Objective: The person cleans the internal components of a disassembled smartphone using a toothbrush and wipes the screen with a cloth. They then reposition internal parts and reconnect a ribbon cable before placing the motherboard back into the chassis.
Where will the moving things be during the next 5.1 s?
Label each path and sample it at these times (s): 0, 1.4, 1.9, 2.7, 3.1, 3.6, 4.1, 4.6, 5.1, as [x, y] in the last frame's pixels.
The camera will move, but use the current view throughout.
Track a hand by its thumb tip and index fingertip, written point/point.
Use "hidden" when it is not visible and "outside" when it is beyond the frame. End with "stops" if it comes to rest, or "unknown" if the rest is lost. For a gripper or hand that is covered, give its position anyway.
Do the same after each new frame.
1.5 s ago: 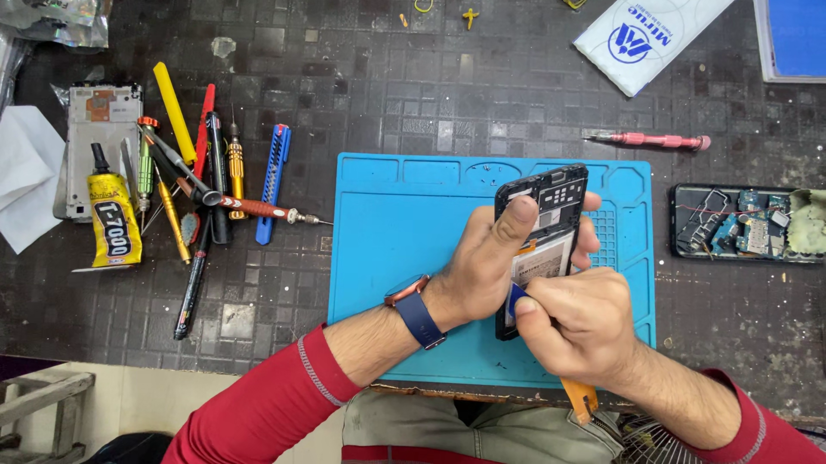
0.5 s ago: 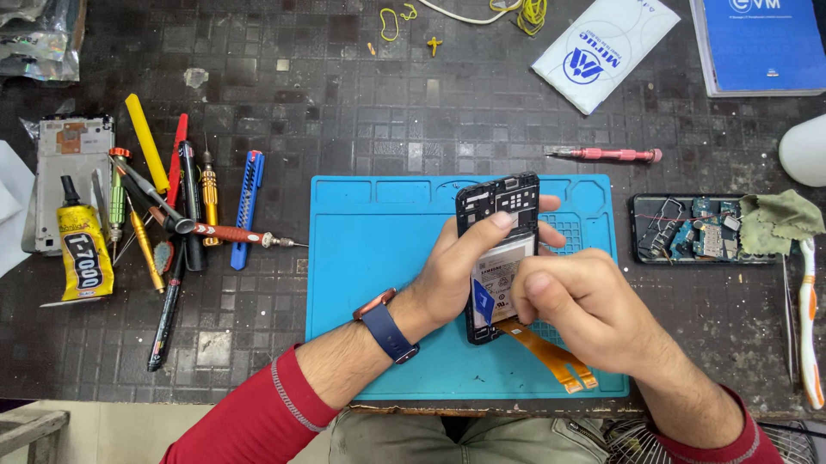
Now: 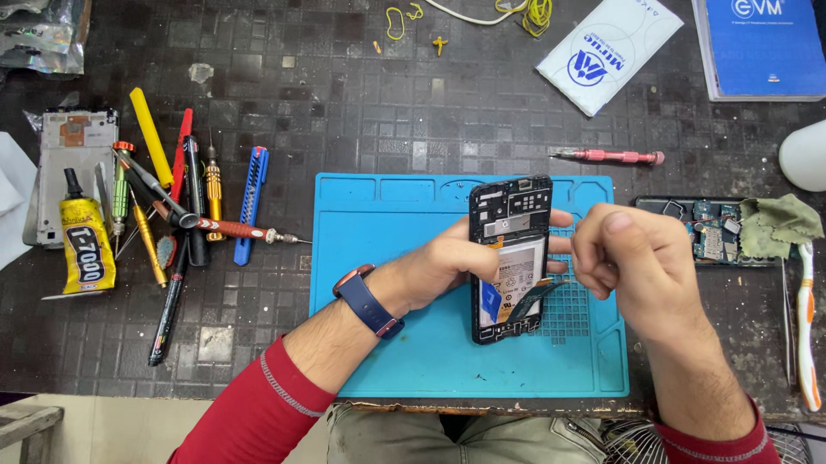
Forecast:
opened black smartphone: [510, 259] [516, 264] [517, 273] [522, 315] [508, 298] [470, 263] [465, 268] [466, 280] [470, 296]
left hand: [488, 277]/[561, 219] [506, 286]/[573, 229] [517, 297]/[557, 242] [517, 332]/[555, 257] [502, 275]/[549, 239] [505, 227]/[533, 233] [465, 212]/[557, 261] [481, 231]/[565, 236] [520, 276]/[552, 245]
right hand: [614, 216]/[591, 269] [524, 267]/[555, 186] [532, 262]/[551, 196] [697, 180]/[600, 180] [695, 182]/[595, 182] [683, 187]/[589, 192] [673, 188]/[585, 199] [527, 262]/[555, 200] [594, 193]/[595, 179]

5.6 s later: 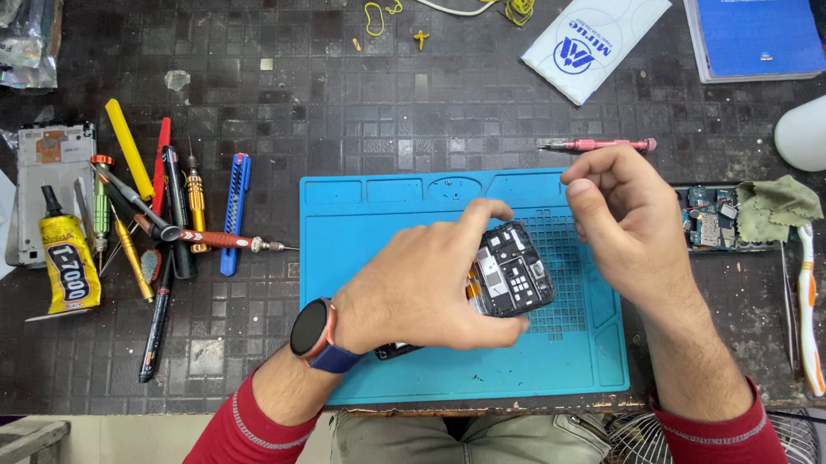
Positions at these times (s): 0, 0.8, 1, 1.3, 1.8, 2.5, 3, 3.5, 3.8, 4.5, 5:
opened black smartphone: [475, 286] [493, 305] [497, 280] [470, 240] [470, 242] [475, 301] [477, 315] [476, 297] [483, 304] [515, 212] [523, 240]
left hand: [509, 331]/[497, 220] [503, 337]/[499, 275] [521, 309]/[499, 230] [520, 251]/[463, 185] [518, 238]/[464, 180] [349, 117]/[382, 136] [358, 124]/[380, 138] [367, 128]/[386, 143] [367, 128]/[389, 143] [446, 164]/[461, 173] [482, 235]/[499, 232]
right hand: [575, 184]/[570, 180] [775, 111]/[757, 129] [736, 123]/[720, 143] [533, 262]/[502, 207] [472, 314]/[461, 235] [523, 296]/[474, 262] [519, 302]/[470, 275] [512, 294]/[476, 261] [494, 294]/[479, 266] [545, 222]/[532, 192] [646, 223]/[586, 203]

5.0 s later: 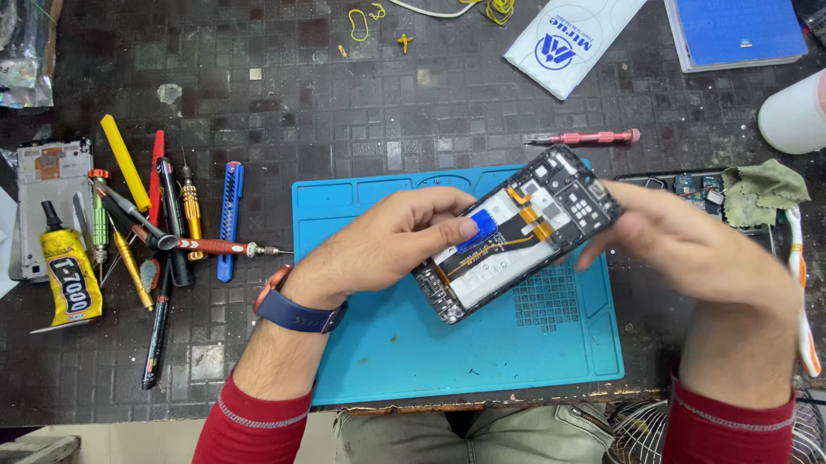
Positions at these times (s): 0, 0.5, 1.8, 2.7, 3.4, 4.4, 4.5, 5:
opened black smartphone: [514, 233] [455, 324] [456, 312] [448, 313] [448, 313] [453, 325] stops
tiny black phone component: hidden hidden hidden hidden hidden [556, 245] [557, 246] [537, 246]
left hand: [472, 230]/[490, 227] [446, 310]/[454, 300] [429, 294]/[425, 273] [424, 296]/[424, 253] [425, 298]/[423, 247] [450, 251]/[438, 233] [462, 252]/[450, 234] [521, 273]/[523, 242]
right hand: [634, 210]/[575, 194] [700, 194]/[741, 180] [727, 181]/[742, 171] [643, 227]/[647, 213] [636, 207]/[631, 188] [563, 258]/[562, 240] [563, 257]/[562, 238] [549, 256]/[552, 240]

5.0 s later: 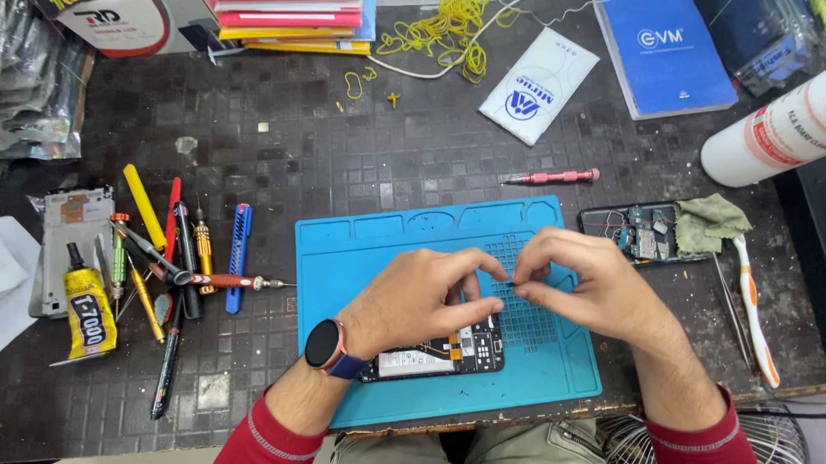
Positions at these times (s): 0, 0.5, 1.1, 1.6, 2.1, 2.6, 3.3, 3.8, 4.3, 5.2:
white and orange toothbrush: [750, 302] [750, 302] [755, 252] outside [557, 407] [558, 413] [538, 463] outside [531, 428] [608, 304]
tiny black phone component: [511, 285] [498, 292] [485, 280] [489, 283] [495, 287] [494, 288] hidden hidden [493, 279] [507, 318]
left hand: [496, 309]/[497, 282] [495, 304]/[491, 287] [483, 294]/[477, 285] [485, 294]/[479, 284] [491, 299]/[484, 288] [488, 292]/[481, 284] [487, 289]/[480, 283] [485, 290]/[476, 285] [489, 285]/[483, 277] [502, 323]/[505, 313]
right hand: [522, 293]/[524, 279] [510, 297]/[507, 284] [739, 274]/[752, 270] outside [602, 463]/[593, 410] outside/[582, 413] outside/[549, 435] outside/[545, 442] outside/[555, 419] [518, 328]/[513, 305]

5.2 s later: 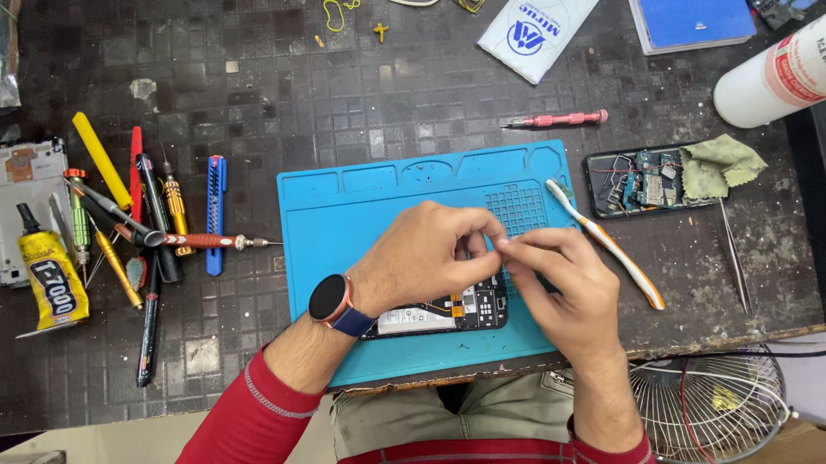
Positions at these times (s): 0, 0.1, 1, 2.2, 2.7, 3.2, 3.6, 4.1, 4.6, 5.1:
tiny black phone component: [501, 254] [507, 259] [513, 297] [496, 299] hidden hidden hidden hidden hidden hidden
right hand: [511, 264]/[508, 240] [511, 264]/[511, 242] [522, 301]/[521, 289] [505, 308]/[506, 292] [508, 318]/[502, 286] [505, 339]/[502, 302] [496, 348]/[504, 300] [493, 346]/[543, 325] [490, 346]/[506, 307] [491, 344]/[507, 309]

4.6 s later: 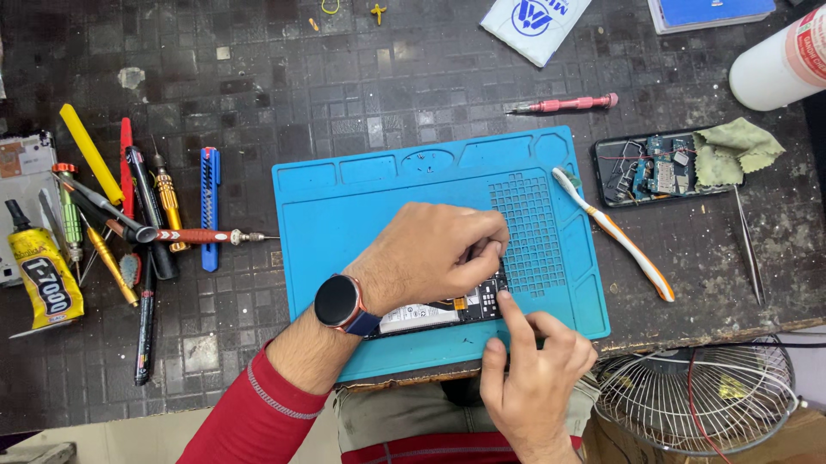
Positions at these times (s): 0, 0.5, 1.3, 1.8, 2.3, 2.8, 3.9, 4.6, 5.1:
white and orange toothbrush: [613, 231] [613, 231] [613, 231] [625, 238] [630, 234] [624, 236] stops
phone motherboard: [666, 169] [666, 169] [666, 169] [666, 169] [666, 169] [666, 169] [666, 169] [665, 160] [689, 178]
left hand: [491, 250]/[490, 250] [492, 251]/[492, 248] [493, 245]/[494, 247] [493, 243]/[495, 244] [490, 217]/[498, 227] [476, 190]/[482, 199] [469, 183]/[476, 192] stops
right hand: [493, 340]/[509, 299] [494, 337]/[510, 301] [630, 277]/[649, 257] [649, 267]/[655, 265] [656, 267]/[662, 263] [653, 267]/[659, 263] [682, 216]/[711, 208] [655, 185]/[686, 193] [736, 166]/[739, 161]

